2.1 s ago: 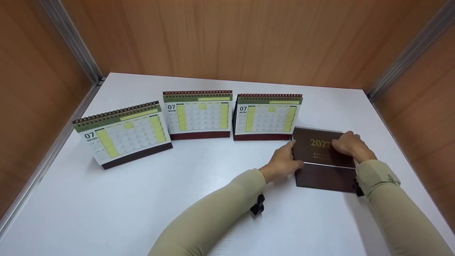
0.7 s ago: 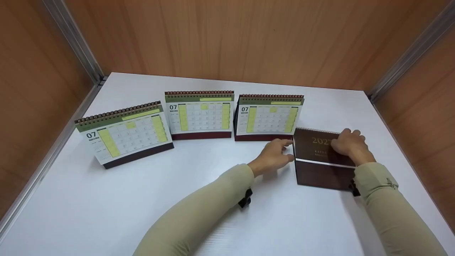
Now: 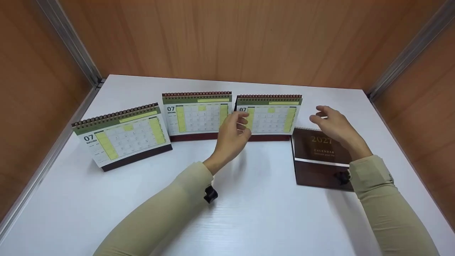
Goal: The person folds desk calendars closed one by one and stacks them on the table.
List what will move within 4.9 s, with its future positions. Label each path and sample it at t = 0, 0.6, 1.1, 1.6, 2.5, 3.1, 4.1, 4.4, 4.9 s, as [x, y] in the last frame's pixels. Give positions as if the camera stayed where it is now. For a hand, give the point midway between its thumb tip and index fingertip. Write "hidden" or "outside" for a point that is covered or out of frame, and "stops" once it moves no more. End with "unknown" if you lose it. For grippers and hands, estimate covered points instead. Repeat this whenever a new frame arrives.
left hand: [245, 123] [233, 118] [234, 120] stops
right hand: [310, 110] [299, 99] [293, 99] [290, 100] [291, 103] [293, 102] [294, 93] [296, 90] [298, 86]

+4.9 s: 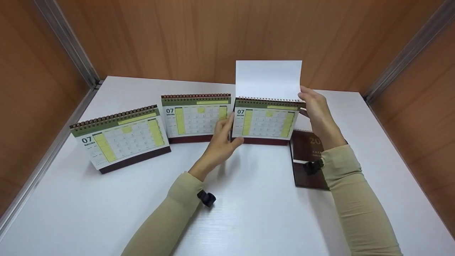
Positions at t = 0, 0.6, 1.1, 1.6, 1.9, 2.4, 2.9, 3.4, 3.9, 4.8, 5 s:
left hand: [235, 124] [234, 124] [234, 124] [232, 120] stops
right hand: [296, 89] [300, 87] [303, 87] [306, 89] [308, 91] [309, 96] [306, 102] [305, 105] [308, 106] [301, 109] [299, 109]

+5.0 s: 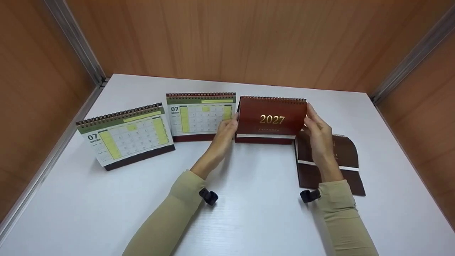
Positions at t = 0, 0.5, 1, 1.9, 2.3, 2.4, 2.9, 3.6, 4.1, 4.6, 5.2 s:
red 2027 desk calendar: [270, 121] [271, 121] [271, 123] [270, 128] [269, 128] [270, 128] [270, 128] [272, 127] [273, 130] [271, 133] [266, 138]
right hand: [305, 110] [303, 111] [305, 112] [298, 117] [297, 118] [298, 118] [300, 117] [304, 115] [305, 114] [301, 116] [298, 121]

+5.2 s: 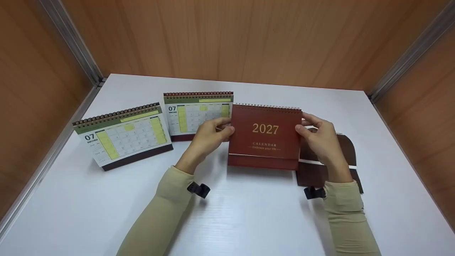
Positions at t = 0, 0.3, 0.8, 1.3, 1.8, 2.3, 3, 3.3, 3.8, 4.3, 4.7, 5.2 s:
red 2027 desk calendar: [264, 137] [263, 138] [262, 141] [262, 143] [263, 145] [263, 147] [263, 148] [263, 149] [263, 151] [262, 153] stops
left hand: [230, 125] [229, 126] [228, 126] [229, 126] [230, 127] [231, 128] [233, 131] [233, 133] [233, 136] [234, 140] stops
right hand: [296, 120] [294, 121] [292, 123] [291, 124] [290, 127] [290, 128] [289, 129] [288, 131] [284, 133] [279, 137] [277, 139] [276, 141]

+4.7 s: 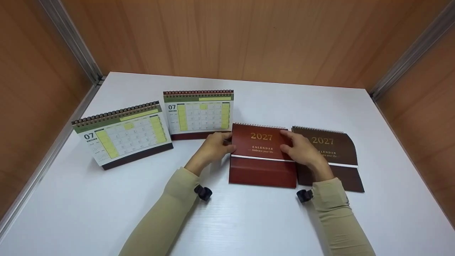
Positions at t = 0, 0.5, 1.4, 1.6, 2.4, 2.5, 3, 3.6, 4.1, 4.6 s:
left hand: [233, 141] [233, 141] [233, 134] [237, 131] [252, 134] [252, 134] [251, 139] [251, 141] stops
right hand: [278, 138] [276, 140] [279, 136] [280, 133] [268, 132] [267, 133] [264, 140] [262, 143] stops

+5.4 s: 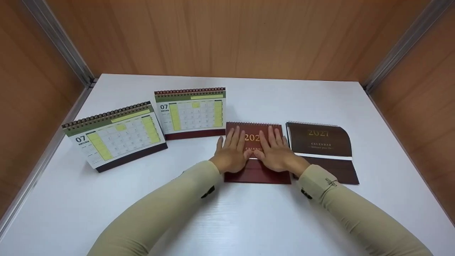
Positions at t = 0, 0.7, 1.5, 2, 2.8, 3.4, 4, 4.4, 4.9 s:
left hand: [245, 140] [245, 141] [241, 142] [234, 138] [219, 139] [223, 147] stops
right hand: [255, 141] [255, 142] [257, 143] [274, 131] [283, 139] [283, 142] [281, 143] [282, 142] [284, 139]

